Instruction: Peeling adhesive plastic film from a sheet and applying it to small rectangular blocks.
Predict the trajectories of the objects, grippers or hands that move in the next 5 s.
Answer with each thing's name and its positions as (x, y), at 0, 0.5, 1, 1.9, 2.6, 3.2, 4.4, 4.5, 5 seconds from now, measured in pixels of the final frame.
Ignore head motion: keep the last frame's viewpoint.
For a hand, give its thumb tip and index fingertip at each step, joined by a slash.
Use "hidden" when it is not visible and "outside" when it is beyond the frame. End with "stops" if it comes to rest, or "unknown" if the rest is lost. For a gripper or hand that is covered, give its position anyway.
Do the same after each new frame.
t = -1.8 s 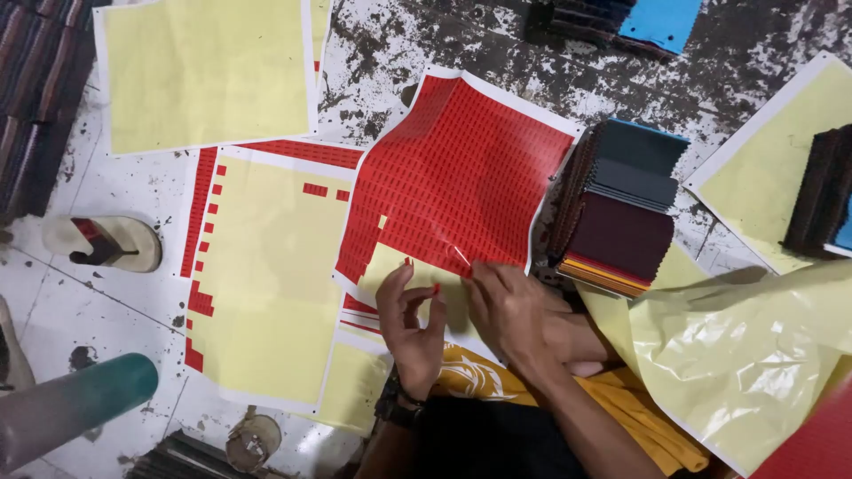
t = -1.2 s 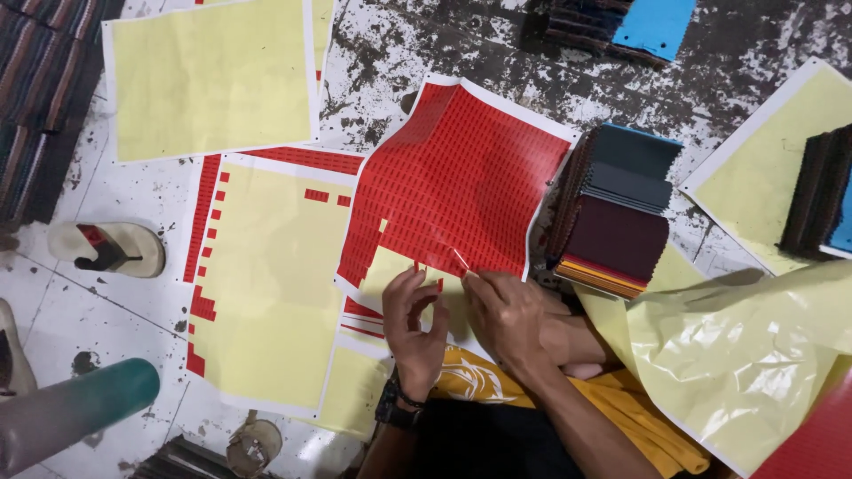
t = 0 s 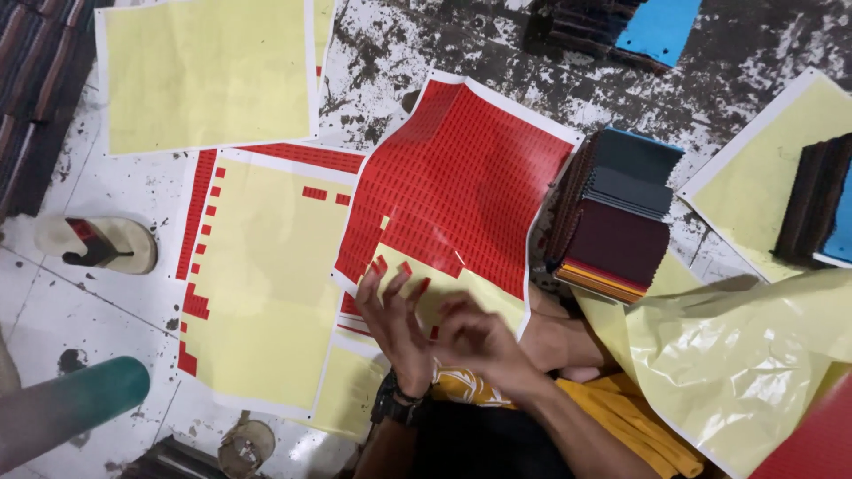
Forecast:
small red sticker: hidden hidden hidden hidden hidden hidden (592, 131) (604, 134) (608, 144)
left hand: (395, 296)/(375, 275) (382, 295)/(376, 278) (388, 296)/(384, 271) (525, 237)/(550, 230) (659, 208)/(659, 227) (572, 150)/(586, 147) (574, 143)/(605, 112) (577, 143)/(611, 116) (579, 145)/(619, 121)
right hand: (431, 358)/(441, 350) (455, 273)/(460, 261) (452, 271)/(459, 264) (570, 292)/(583, 276) (662, 251)/(663, 243) (625, 148)/(615, 146) (619, 173)/(624, 166) (621, 162)/(627, 148) (619, 158)/(614, 153)

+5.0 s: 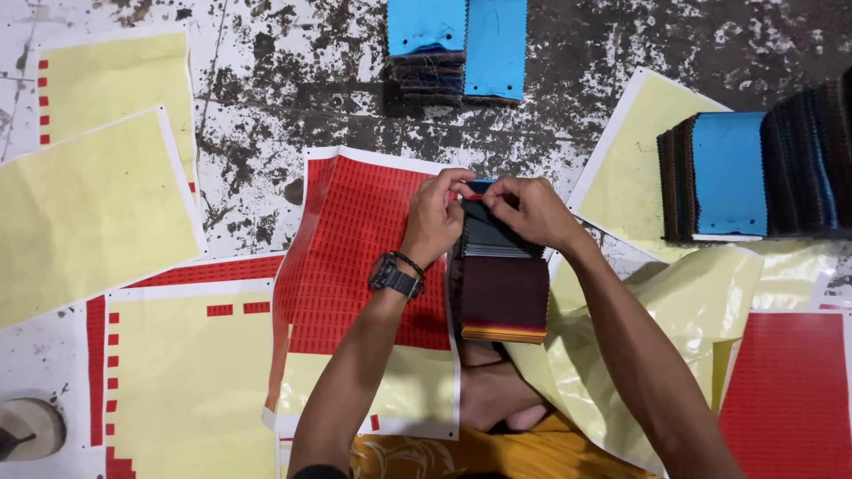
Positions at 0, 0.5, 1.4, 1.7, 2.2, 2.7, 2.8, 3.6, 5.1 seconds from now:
small red sticker: hidden hidden hidden hidden (450, 195) (476, 206) (478, 204) hidden hidden
left hand: (450, 205)/(474, 177) (450, 207)/(472, 175) (462, 196)/(475, 195) (466, 199)/(476, 196) (433, 196)/(443, 163) (457, 202)/(480, 170) (457, 202)/(481, 171) (457, 201)/(474, 197) (463, 196)/(481, 174)
right hand: (490, 206)/(486, 202) (487, 198)/(483, 191) (488, 198)/(487, 196) (499, 200)/(494, 174) (498, 220)/(502, 211) (490, 205)/(486, 203) (491, 204)/(486, 205) (486, 196)/(483, 191) (492, 208)/(488, 200)

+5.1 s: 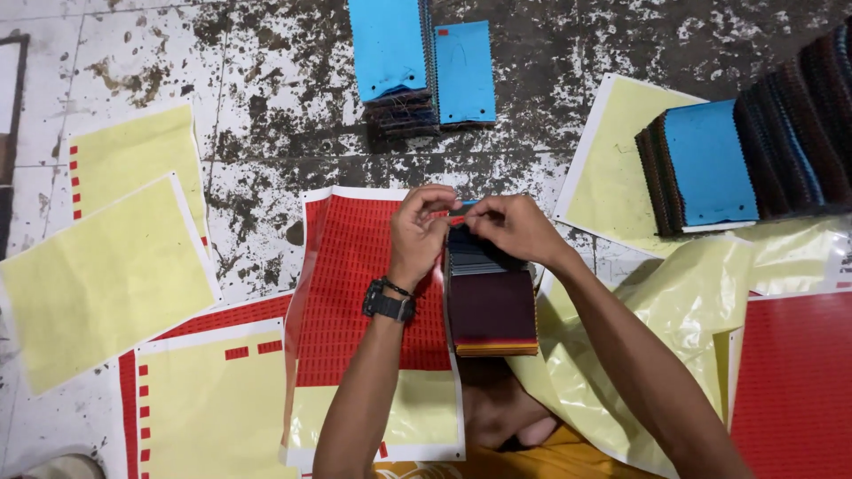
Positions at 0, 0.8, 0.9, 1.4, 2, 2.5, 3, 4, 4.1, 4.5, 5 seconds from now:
small red sticker: hidden hidden hidden hidden (449, 236) (460, 214) (462, 215) hidden hidden hidden hidden
left hand: (441, 219)/(452, 197) (441, 229)/(456, 220) (439, 228)/(455, 220) (418, 225)/(433, 207) (461, 194)/(466, 181) (424, 205)/(429, 193) (443, 230)/(460, 218) (442, 183)/(457, 177) (447, 180)/(464, 174) (427, 184)/(429, 171) (452, 222)/(447, 195)
right hand: (469, 227)/(465, 220) (470, 218)/(468, 216) (470, 227)/(468, 223) (478, 207)/(487, 212) (458, 235)/(451, 231) (471, 221)/(467, 222) (472, 220)/(472, 217) (466, 239)/(462, 231) (462, 237)/(458, 231) (468, 229)/(465, 226) (466, 224)/(468, 218)

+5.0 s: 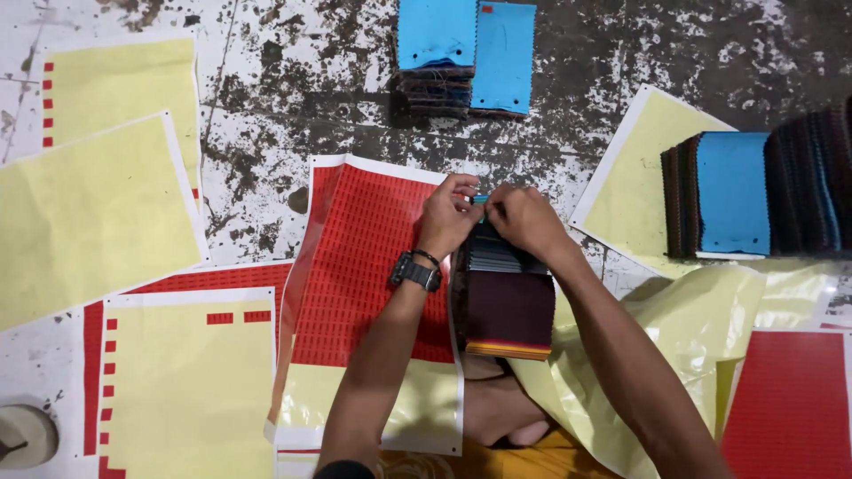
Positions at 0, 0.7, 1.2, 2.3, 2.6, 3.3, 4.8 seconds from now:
left hand: (478, 211)/(476, 182) (457, 197)/(460, 182) (466, 230)/(475, 217) (479, 220)/(480, 229) (473, 230)/(482, 200) (486, 240)/(476, 205) (508, 278)/(520, 261)
right hand: (487, 215)/(489, 208) (513, 209)/(513, 204) (515, 209)/(518, 203) (511, 272)/(493, 215) (515, 226)/(499, 193) (517, 216)/(498, 191) (494, 346)/(500, 339)

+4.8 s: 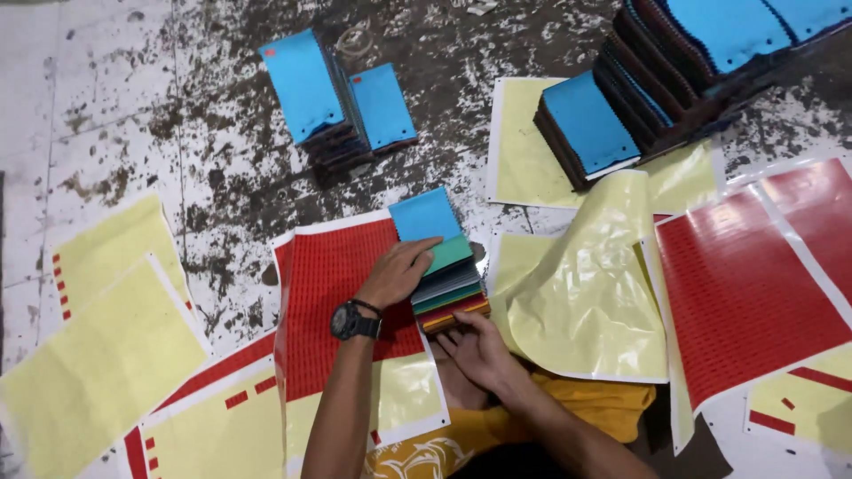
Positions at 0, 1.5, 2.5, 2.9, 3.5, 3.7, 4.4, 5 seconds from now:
fabric swatch bundle with blue cover: (441, 263) (417, 237) (425, 251) (430, 255) (435, 254) (439, 257) (440, 232) (379, 90)
left hand: (430, 253)/(442, 240) (405, 195)/(399, 190) (412, 216)/(384, 194) (422, 213)/(387, 191) (449, 287)/(407, 249) (444, 295)/(408, 251) (447, 263)/(412, 222) (404, 139)/(391, 140)
right hand: (453, 316)/(457, 310) (435, 222)/(437, 207) (431, 218)/(433, 191) (418, 238)/(423, 207) (430, 220)/(434, 209) (433, 213)/(438, 205) (424, 176)/(436, 175) (388, 51)/(385, 51)

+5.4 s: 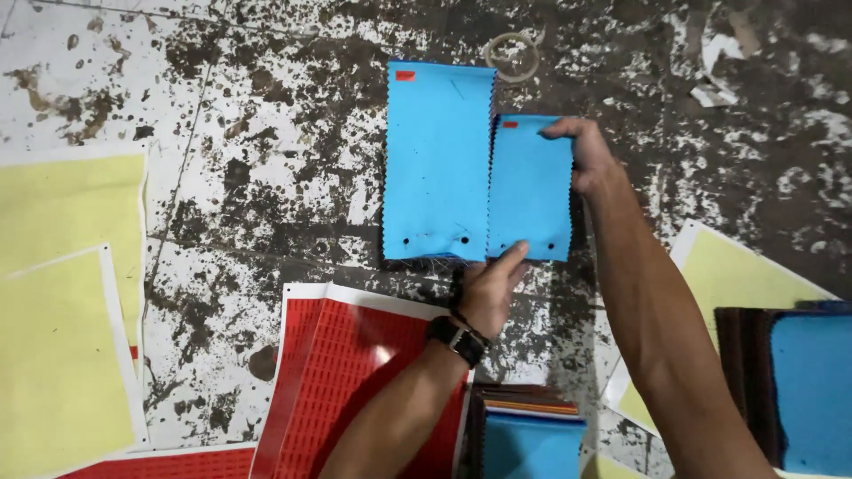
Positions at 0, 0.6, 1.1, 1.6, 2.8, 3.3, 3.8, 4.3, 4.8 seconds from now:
left hand: (529, 243)/(510, 243) (517, 247)/(493, 251) (515, 239)/(474, 251) (492, 281)/(471, 272) outside outside outside outside outside
right hand: (542, 131)/(534, 135) (538, 129)/(531, 135) (549, 115)/(581, 80) (596, 176)/(617, 157) outside outside outside outside outside

